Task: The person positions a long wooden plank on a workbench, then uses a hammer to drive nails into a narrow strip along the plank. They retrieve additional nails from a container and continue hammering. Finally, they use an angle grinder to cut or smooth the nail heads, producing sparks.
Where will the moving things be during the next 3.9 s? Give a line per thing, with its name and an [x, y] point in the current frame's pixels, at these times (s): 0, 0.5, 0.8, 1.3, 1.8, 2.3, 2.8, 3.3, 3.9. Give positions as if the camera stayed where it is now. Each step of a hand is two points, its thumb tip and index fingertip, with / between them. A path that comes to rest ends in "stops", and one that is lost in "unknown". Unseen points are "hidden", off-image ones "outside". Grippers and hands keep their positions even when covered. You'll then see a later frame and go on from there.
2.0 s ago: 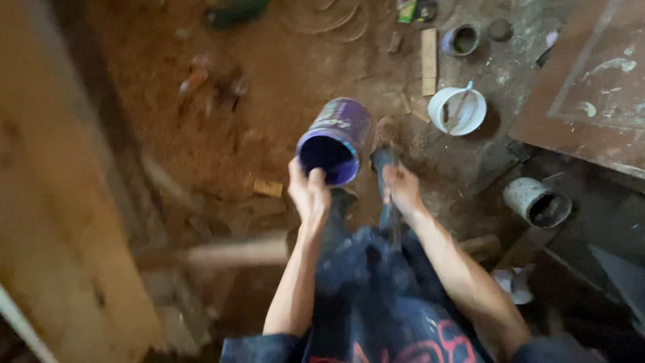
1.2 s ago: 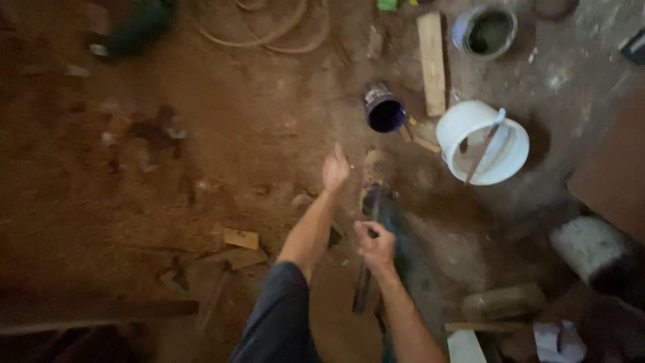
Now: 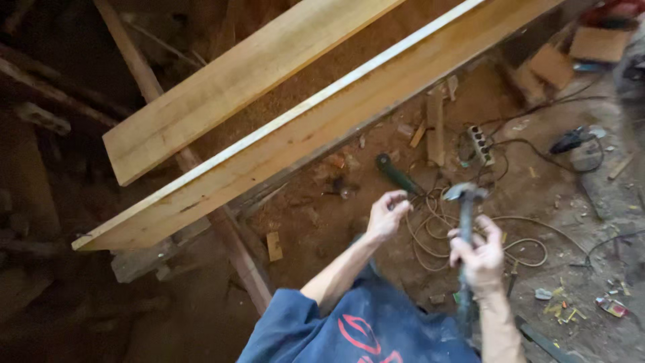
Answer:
claw hammer: [467, 247] [498, 146] [510, 121] [511, 81] [503, 69] [512, 43] outside outside [488, 107]
metal nail: hidden [419, 89] [427, 45] [434, 46] [434, 47] [437, 50] [440, 53] [428, 55] [428, 55]
left hand: [408, 203]/[407, 196] [420, 101]/[418, 96] [428, 53]/[426, 51] [431, 56]/[430, 54] [432, 58]/[429, 55] [430, 61]/[432, 56] [432, 63]/[434, 60] [395, 68]/[397, 64] [398, 68]/[400, 64]
right hand: [455, 239]/[474, 219] [482, 157]/[485, 155] [499, 127]/[496, 123] [504, 82]/[496, 67] [497, 68]/[497, 45] [504, 45]/[504, 19] [518, 18]/[521, 15] [554, 12]/[545, 23] [517, 69]/[514, 57]

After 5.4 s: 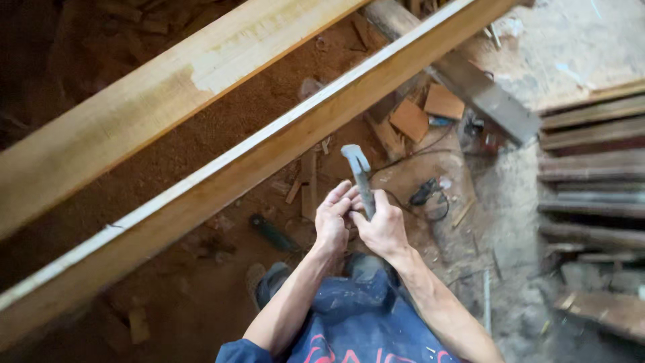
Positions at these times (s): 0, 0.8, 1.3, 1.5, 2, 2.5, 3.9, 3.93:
claw hammer: [365, 192] [425, 132] [459, 93] [472, 82] [523, 32] outside outside outside
metal nail: hidden hidden [431, 5] outside outside outside outside outside
left hand: [345, 195]/[347, 182] [402, 134]/[403, 138] [415, 49]/[413, 58] [430, 13]/[426, 18] outside outside outside [446, 2]/outside
right hand: [350, 211]/[363, 198] [406, 138]/[417, 126] [437, 91]/[448, 87] [453, 80]/[462, 77] [506, 33]/[504, 32] outside outside outside

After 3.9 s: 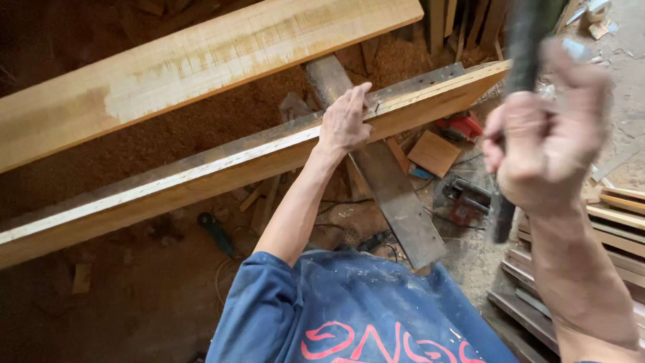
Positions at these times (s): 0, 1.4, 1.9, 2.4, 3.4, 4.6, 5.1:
claw hammer: [518, 91] [458, 140] [466, 150] [354, 253] outside outside outside
left hand: [367, 123]/[366, 80] [360, 126]/[353, 114] [363, 130]/[352, 110] [299, 244]/[297, 232] outside outside outside
right hand: [463, 113]/[465, 91] [459, 134]/[462, 113] [460, 157]/[466, 137] [335, 269]/[341, 258] outside outside [215, 359]/[221, 351]

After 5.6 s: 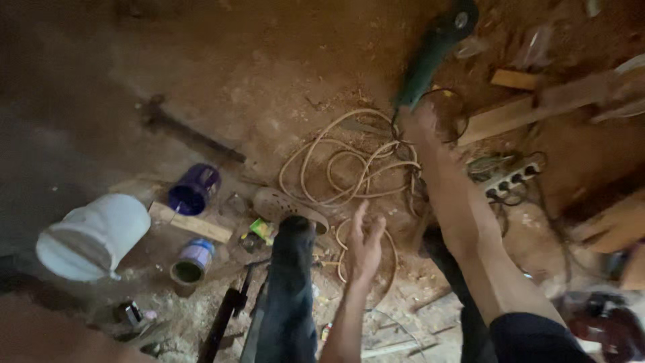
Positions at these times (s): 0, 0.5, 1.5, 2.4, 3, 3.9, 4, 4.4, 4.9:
teal angle grinder: [435, 52] [413, 92] outside outside outside outside stops
left hand: [381, 221]/[365, 205] [361, 241]/[354, 231] outside outside outside outside outside outside outside
right hand: [403, 105]/[418, 105] [437, 125]/[426, 137] outside outside outside outside outside outside outside

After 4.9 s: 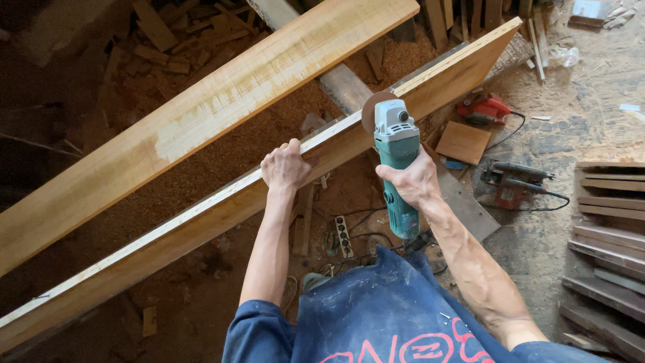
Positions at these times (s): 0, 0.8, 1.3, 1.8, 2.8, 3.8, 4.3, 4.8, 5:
teal angle grinder: [398, 161] [398, 155] [439, 167] [410, 161] [302, 240] [132, 322] [126, 319] stops
left hand: [291, 159]/[295, 158] [314, 166]/[298, 160] [288, 167]/[293, 163] [299, 165]/[296, 161] [137, 286]/[133, 289] [19, 302]/[34, 300] [17, 301]/[33, 298] stops
right hand: [380, 169]/[395, 147] [381, 168]/[398, 147] [416, 165]/[433, 152] [393, 165]/[417, 149] [287, 257]/[297, 233] [117, 343]/[135, 305] [112, 343]/[128, 303] stops

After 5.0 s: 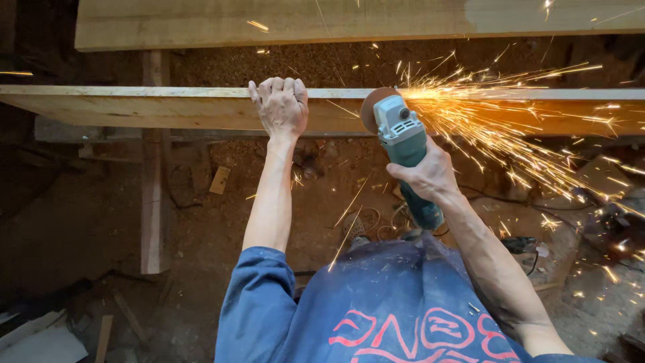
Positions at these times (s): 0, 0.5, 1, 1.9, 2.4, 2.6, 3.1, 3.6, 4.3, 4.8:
teal angle grinder: [407, 154] [407, 153] [428, 149] [444, 173] [419, 242] [390, 255] [266, 258] [127, 242] [87, 225] [56, 250]
left hand: [300, 81]/[295, 85] [301, 80]/[296, 85] [302, 81]/[297, 87] [302, 79]/[297, 84] [298, 116]/[294, 113] [295, 173]/[292, 169] [162, 207]/[157, 204] [64, 229]/[60, 227] [88, 204]/[84, 202] [85, 202]/[85, 199]
right hand: [391, 168]/[407, 142] [390, 165]/[404, 141] [407, 158]/[435, 140] [421, 171]/[443, 152] [412, 233]/[419, 226] [382, 247]/[391, 237] [246, 260]/[266, 239] [99, 252]/[130, 228] [62, 225]/[89, 206] [33, 251]/[61, 238]

